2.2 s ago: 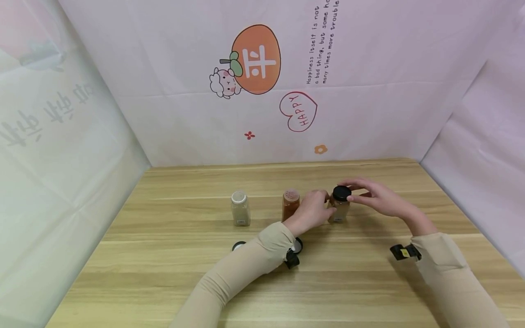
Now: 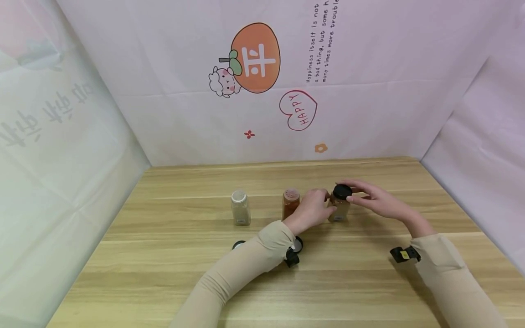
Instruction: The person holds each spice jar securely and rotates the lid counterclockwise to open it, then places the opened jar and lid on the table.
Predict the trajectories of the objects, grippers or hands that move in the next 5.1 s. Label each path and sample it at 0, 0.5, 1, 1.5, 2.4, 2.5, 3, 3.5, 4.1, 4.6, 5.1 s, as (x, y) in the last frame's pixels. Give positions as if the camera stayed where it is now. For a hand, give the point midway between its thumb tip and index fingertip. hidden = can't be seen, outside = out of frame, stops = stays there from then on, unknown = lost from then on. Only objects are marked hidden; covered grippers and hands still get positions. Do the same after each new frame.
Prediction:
black spice jar lid: (342, 191) (342, 191) (342, 191) (342, 192) (343, 192) (343, 192) (342, 191) (343, 190) (347, 188) (351, 192) (354, 194)
right hand: (349, 190) (350, 190) (351, 191) (351, 190) (352, 190) (351, 190) (348, 191) (348, 189) (351, 187) (355, 190) (359, 195)

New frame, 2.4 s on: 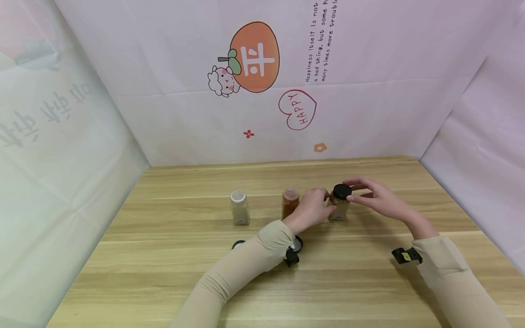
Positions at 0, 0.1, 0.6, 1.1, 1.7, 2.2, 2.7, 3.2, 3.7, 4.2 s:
black spice jar lid: (342, 191) (342, 191) (342, 191) (342, 189) (346, 188) (350, 191) (353, 193) (356, 195) (357, 202) (357, 214)
right hand: (351, 189) (351, 189) (347, 190) (347, 189) (351, 186) (355, 189) (358, 194) (361, 195) (360, 202) (361, 213)

